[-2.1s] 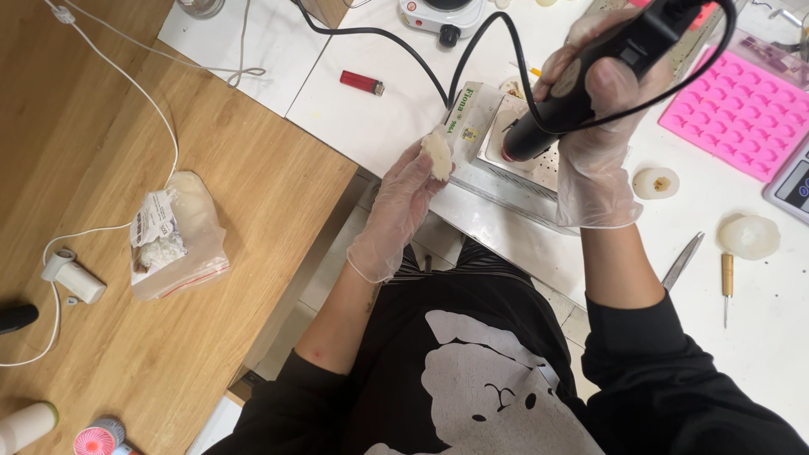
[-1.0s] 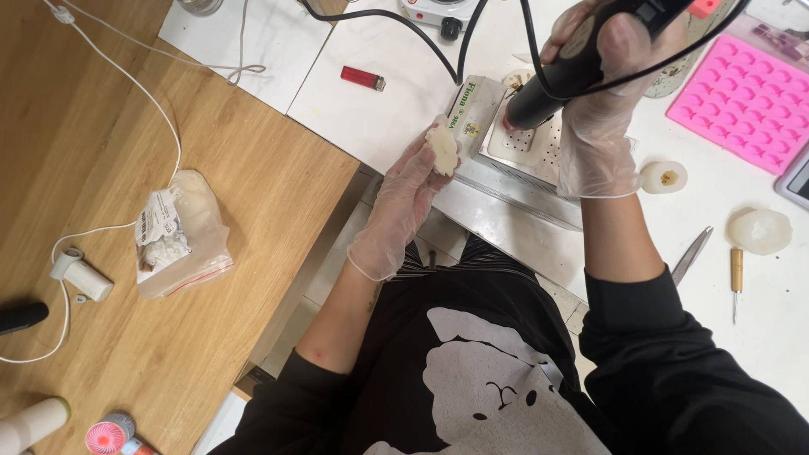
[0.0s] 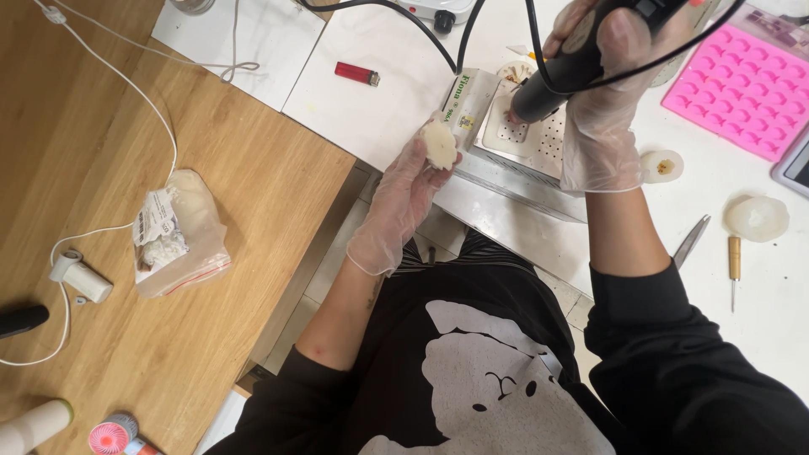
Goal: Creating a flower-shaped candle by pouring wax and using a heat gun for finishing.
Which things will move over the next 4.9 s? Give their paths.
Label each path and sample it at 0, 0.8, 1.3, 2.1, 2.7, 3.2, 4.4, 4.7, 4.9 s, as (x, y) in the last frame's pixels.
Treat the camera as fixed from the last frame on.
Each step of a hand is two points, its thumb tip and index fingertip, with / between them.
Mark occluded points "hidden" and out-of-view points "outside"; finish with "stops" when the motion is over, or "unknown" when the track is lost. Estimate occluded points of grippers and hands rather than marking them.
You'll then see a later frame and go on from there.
black heat gun with red nozzle: (594, 51) (597, 63) (576, 53) (616, 48) (612, 49) (617, 51) (621, 46) (639, 62) (642, 56)
cream wax flower: (439, 144) (440, 146) (442, 151) (455, 149) (462, 136) (461, 135) (474, 140) (468, 132) (475, 133)
left hand: (415, 138)/(437, 123) (419, 142)/(438, 126) (421, 145)/(442, 129) (434, 144)/(453, 130) (436, 132)/(463, 120) (434, 132)/(462, 121) (446, 130)/(476, 122) stops
right hand: (617, 29)/(598, 3) (612, 60)/(599, 26) (602, 33)/(584, 5) (644, 20)/outside outside (738, 4)/outside (749, 4)/outside (742, 18)/(652, 10) (771, 17)/(670, 4)

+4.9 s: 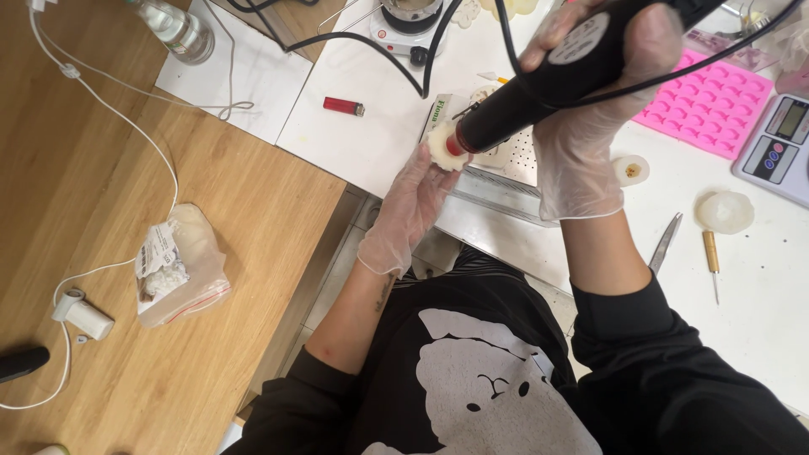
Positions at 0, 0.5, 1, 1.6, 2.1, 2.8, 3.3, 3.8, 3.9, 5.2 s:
black heat gun with red nozzle: (571, 66) (569, 49) (575, 49) (539, 74) (540, 85) (550, 58) (594, 65) (581, 94) (589, 88) (534, 55)
cream wax flower: (447, 147) (451, 147) (451, 146) (418, 148) (422, 149) (437, 144) (457, 130) (478, 130) (457, 125) (450, 139)
left hand: (420, 143)/(445, 134) (424, 139)/(451, 131) (426, 140)/(449, 130) (397, 146)/(420, 136) (396, 146)/(421, 135) (417, 138)/(434, 126) (457, 126)/(460, 111) (487, 144)/(481, 110) (466, 132)/(461, 106) (433, 135)/(444, 123)
right hand: (663, 26)/(589, 21) (669, 22)/(589, 8) (670, 39)/(587, 12) (548, 60)/(537, 38) (540, 77)/(531, 46) outside/(535, 6) (556, 27)/(575, 32) (544, 68)/(564, 81) (554, 60)/(573, 60) (547, 11)/(531, 16)

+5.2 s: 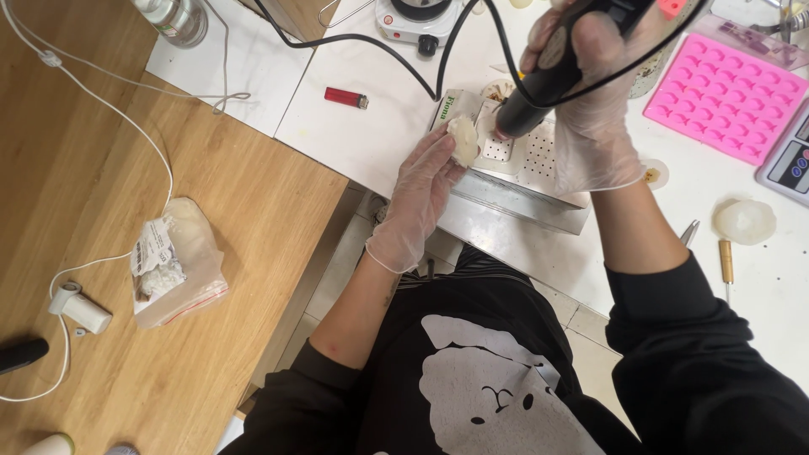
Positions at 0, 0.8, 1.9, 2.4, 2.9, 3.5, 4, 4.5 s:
black heat gun with red nozzle: (566, 66) (601, 74) (744, 112) (751, 160) (751, 159) (614, 135) (601, 134) (601, 138)
cream wax flower: (463, 140) (474, 139) (491, 143) (503, 153) (500, 150) (494, 153) stops
left hand: (445, 137)/(457, 122) (463, 135)/(466, 119) (508, 158)/(493, 119) (509, 175)/(503, 125) (506, 159)/(492, 121) (498, 187)/(498, 128) (493, 186)/(500, 130) (493, 193)/(475, 108)
right hand: (587, 20)/(565, 18) (644, 30)/(589, 34) outside/(749, 87) (800, 101)/(752, 134) (800, 92)/(759, 128) (576, 109)/(593, 117) (565, 113)/(585, 116) (561, 126)/(593, 115)

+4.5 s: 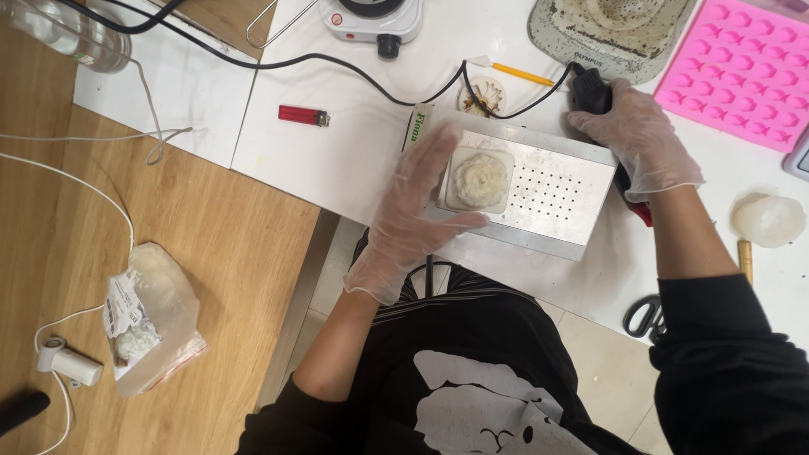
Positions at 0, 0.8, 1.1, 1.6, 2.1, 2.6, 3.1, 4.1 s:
left hand: (486, 226)/(458, 134) (363, 180)/(381, 204) (417, 195)/(413, 198) (473, 220)/(463, 154) (475, 217)/(464, 162) (476, 218)/(464, 167) (474, 221)/(460, 151) (483, 218)/(471, 156)
right hand: (563, 120)/(601, 101) (665, 147)/(664, 123) (517, 217)/(534, 164) (485, 225)/(512, 166) (488, 216)/(509, 171) (488, 215)/(506, 170) (495, 218)/(521, 165) (484, 224)/(513, 161)

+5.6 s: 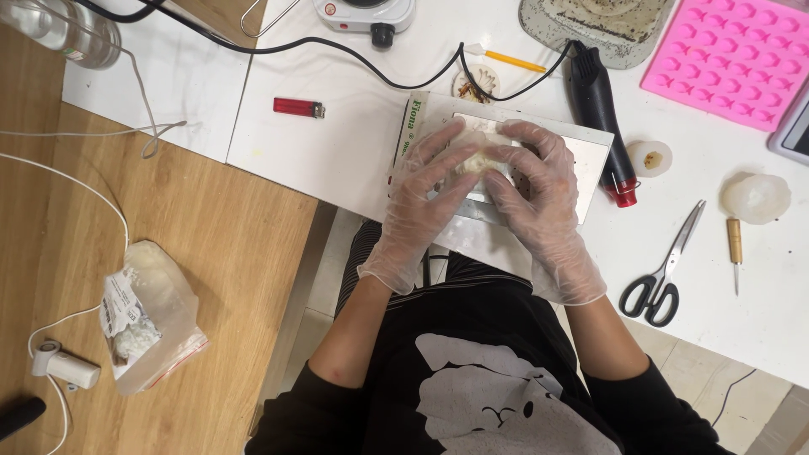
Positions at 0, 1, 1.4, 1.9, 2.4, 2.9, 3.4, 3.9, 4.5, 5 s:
cream wax flower: (477, 159) (482, 170) (472, 197) (480, 236) (487, 269) (495, 286) (505, 299) (500, 298) (500, 292) (501, 292)
white square wax base: (477, 168) (477, 168) (471, 198) (480, 234) (489, 264) (495, 280) (505, 293) (501, 291) stops
left hand: (475, 181)/(478, 148) (421, 173)/(428, 171) (431, 189)/(457, 181) (458, 228)/(474, 212) (476, 263)/(485, 246) (491, 292)/(498, 264) (497, 296)/(503, 268) (489, 294)/(500, 271) (494, 305)/(501, 272) (495, 306)/(502, 273)
right hand: (484, 179)/(488, 156) (478, 212)/(510, 123) (473, 232)/(501, 154) (502, 250)/(504, 193) (506, 273)/(492, 237) (527, 281)/(508, 248) (549, 255)/(528, 237) (577, 237)/(544, 230) (520, 292)/(508, 246) (519, 292)/(509, 248)

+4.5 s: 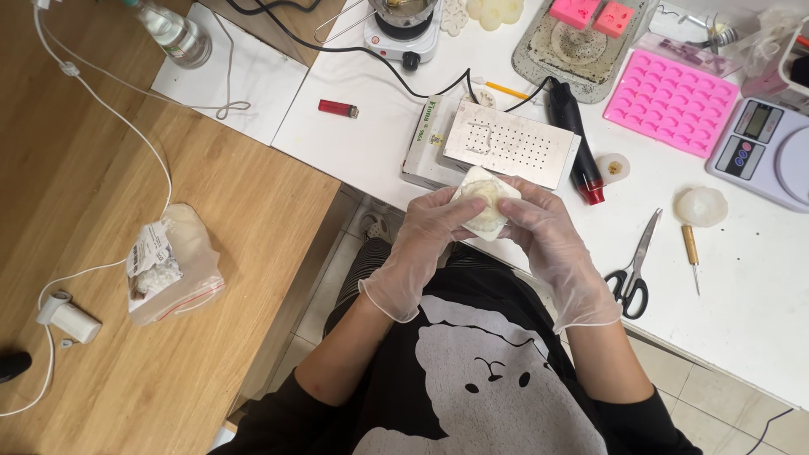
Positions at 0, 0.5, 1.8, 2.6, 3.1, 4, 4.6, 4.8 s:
cream wax flower: (485, 203) (486, 205) (490, 202) (488, 204) (486, 202) (478, 180) (482, 192) (483, 199)
white square wax base: (485, 203) (486, 205) (491, 202) (490, 204) (486, 202) (477, 182) (482, 193) (483, 201)
left hand: (480, 200)/(486, 193) (481, 204)/(487, 195) (474, 199)/(488, 191) (473, 198)/(485, 192) (450, 180)/(480, 183) (438, 170)/(472, 161) (429, 177)/(464, 164) (431, 187)/(469, 168)
right hand: (501, 201)/(492, 182) (500, 205)/(493, 185) (499, 217)/(505, 171) (503, 208)/(501, 174) (499, 228)/(500, 169) (524, 188)/(498, 159) (607, 139)/(511, 145) (580, 142)/(487, 158)

